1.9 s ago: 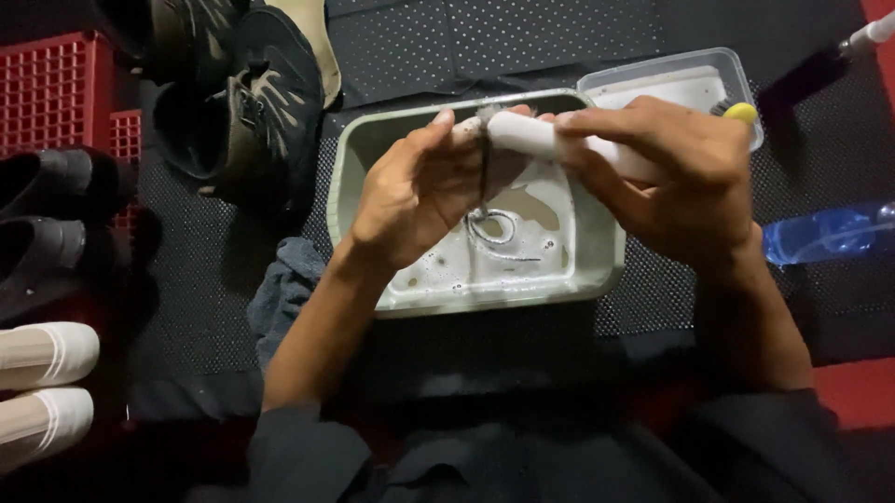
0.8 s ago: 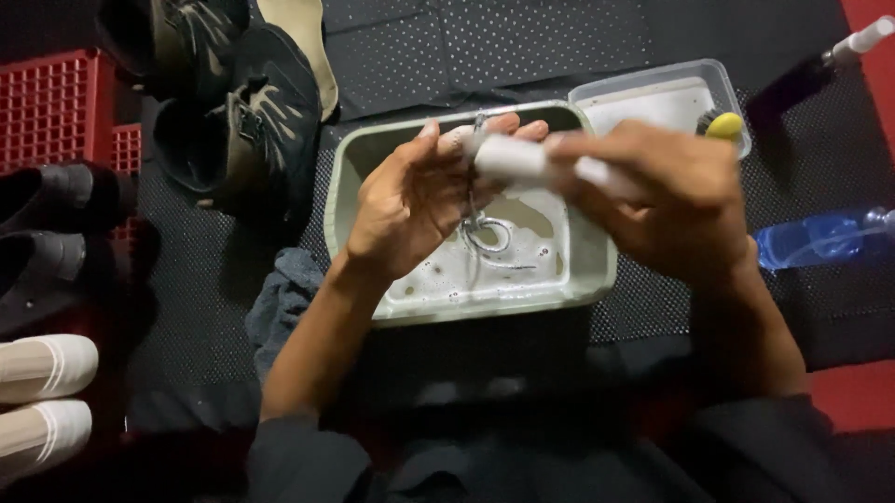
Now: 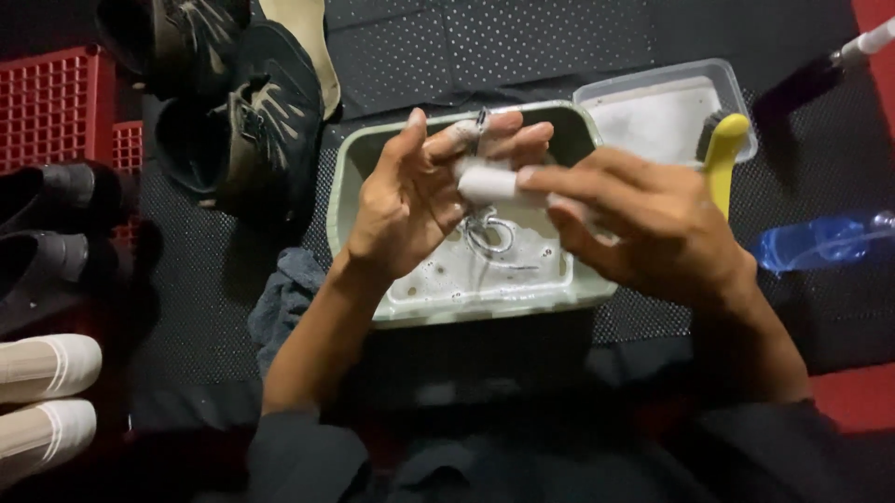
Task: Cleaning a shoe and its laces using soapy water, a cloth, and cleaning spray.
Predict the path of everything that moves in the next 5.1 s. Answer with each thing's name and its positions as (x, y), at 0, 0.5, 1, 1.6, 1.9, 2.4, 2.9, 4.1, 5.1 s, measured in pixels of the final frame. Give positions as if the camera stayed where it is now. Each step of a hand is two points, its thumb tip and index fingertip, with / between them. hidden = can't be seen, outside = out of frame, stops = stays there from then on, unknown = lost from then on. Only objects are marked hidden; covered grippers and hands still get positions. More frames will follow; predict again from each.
white cleaning brush: (543, 190) (545, 181) (537, 187) (554, 159) (539, 184) (558, 145) (536, 188) (543, 162) (545, 143)
dark shoelace: (474, 214) (471, 198) (467, 150) (478, 186) (472, 198) (465, 182) (462, 157) (464, 178) (460, 177)
left hand: (415, 116)/(519, 118) (401, 106)/(515, 117) (385, 86)/(516, 108) (395, 104)/(522, 119) (388, 98)/(517, 112) (384, 95)/(514, 116) (384, 92)/(509, 113) (382, 91)/(507, 112) (378, 91)/(497, 96)
right hand: (554, 202)/(530, 177) (556, 204)/(530, 169) (557, 197)/(525, 164) (560, 168)/(547, 136) (545, 196)/(529, 162) (551, 170)/(543, 134) (546, 203)/(522, 165) (533, 189)/(528, 146) (531, 178)/(525, 132)

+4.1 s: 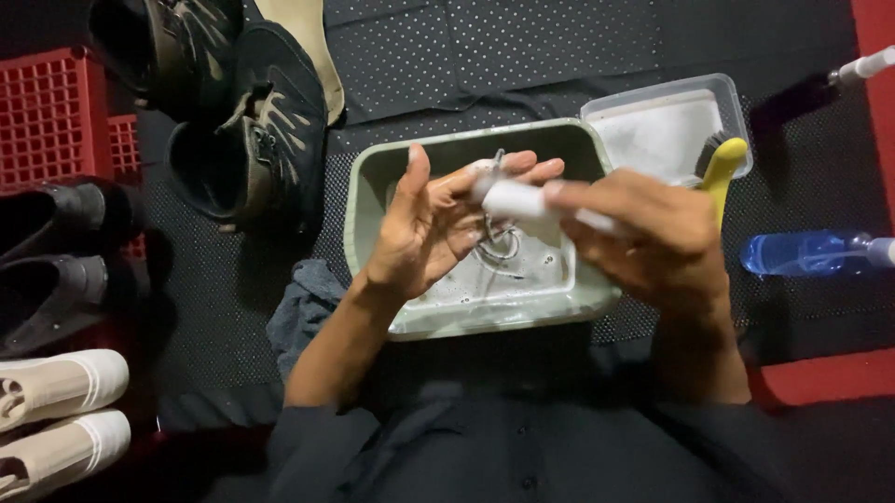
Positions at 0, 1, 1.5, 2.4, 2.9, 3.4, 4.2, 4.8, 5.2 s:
white cleaning brush: (562, 211) (566, 198) (538, 227) (551, 232) (511, 247) (559, 178) (559, 215) (549, 254) (549, 243)
dark shoelace: (489, 228) (486, 227) (475, 204) (479, 214) (488, 217) (485, 223) (478, 234) (479, 237) (479, 229)
left hand: (414, 151)/(528, 161) (412, 152)/(520, 148) (403, 150)/(517, 142) (392, 154)/(519, 142) (389, 154)/(524, 146) (422, 145)/(513, 151) (417, 148)/(519, 148) stops
right hand: (551, 232)/(549, 199) (551, 225)/(549, 192) (541, 249)/(520, 214) (542, 257)/(535, 218) (494, 237)/(500, 215) (550, 189)/(562, 161) (554, 230)/(556, 211) (546, 264)/(526, 237) (544, 254)/(530, 227)

